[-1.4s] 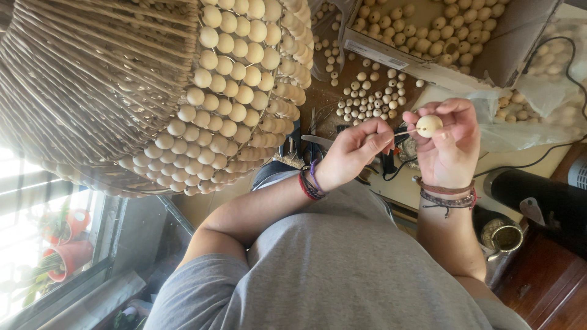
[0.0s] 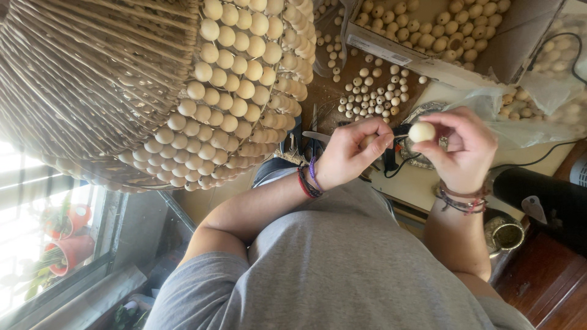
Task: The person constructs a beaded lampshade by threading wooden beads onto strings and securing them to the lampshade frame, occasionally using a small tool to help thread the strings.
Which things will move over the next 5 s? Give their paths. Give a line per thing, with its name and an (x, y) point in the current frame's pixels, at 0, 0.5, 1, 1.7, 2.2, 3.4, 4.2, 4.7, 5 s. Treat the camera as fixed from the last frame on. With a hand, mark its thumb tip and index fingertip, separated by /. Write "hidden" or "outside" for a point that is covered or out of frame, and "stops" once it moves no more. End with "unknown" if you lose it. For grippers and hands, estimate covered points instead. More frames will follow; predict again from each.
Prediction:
thin beading string: (400, 137) (394, 131) (366, 112) (359, 98) (398, 112) (391, 126) (397, 136) (381, 114) (372, 102)
medium wooden bead: hidden hidden hidden hidden (422, 104) (423, 122) (421, 126) hidden hidden
left hand: (390, 136)/(388, 146) (396, 137)/(408, 131) (361, 112)/(370, 117) (352, 101)/(364, 109) (391, 115)/(400, 126) (383, 129)/(392, 133) (390, 138)/(392, 150) (383, 120)/(396, 124) (363, 102)/(373, 115)
right hand: (413, 142)/(426, 118) (398, 130)/(395, 126) (398, 89)/(397, 83) (362, 82)/(361, 70) (434, 95)/(406, 83) (436, 122)/(433, 99) (410, 128)/(450, 103) (376, 140)/(424, 78) (436, 97)/(437, 82)

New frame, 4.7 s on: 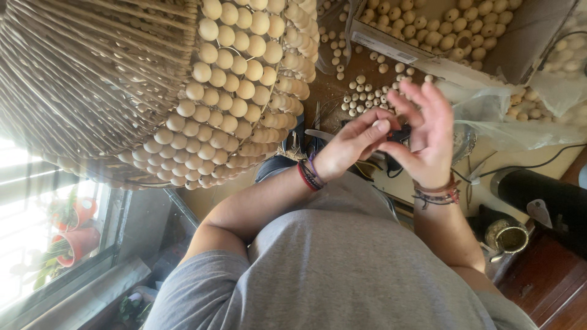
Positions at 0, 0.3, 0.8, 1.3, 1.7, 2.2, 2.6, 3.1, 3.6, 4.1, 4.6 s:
thin beading string: (383, 115) (374, 103) (353, 103) (360, 102) (397, 118) (388, 117) (384, 115) (338, 99) (353, 103) (390, 131) (386, 120)
small wooden bead: hidden hidden (360, 79) (368, 76) (411, 112) (410, 127) (416, 113) hidden hidden hidden hidden
small wooden bead: hidden hidden hidden hidden hidden hidden hidden hidden (374, 86) (401, 127) hidden
left hand: (385, 122)/(398, 126) (365, 103)/(376, 116) (345, 106)/(360, 113) (352, 105)/(364, 104) (391, 118)/(395, 131) (389, 125)/(393, 122) (378, 123)/(387, 131) (336, 103)/(355, 109) (350, 103)/(365, 110) (390, 131)/(397, 141) (379, 122)/(388, 131)
right hand: (377, 142)/(428, 80) (441, 98)/(442, 83) (364, 90)/(359, 86) (366, 79)/(369, 69) (406, 120)/(416, 103) (405, 130)/(413, 108) (412, 121)/(419, 104) (350, 88)/(348, 81) (371, 88)/(384, 70) (394, 135)/(429, 94) (399, 124)/(428, 82)

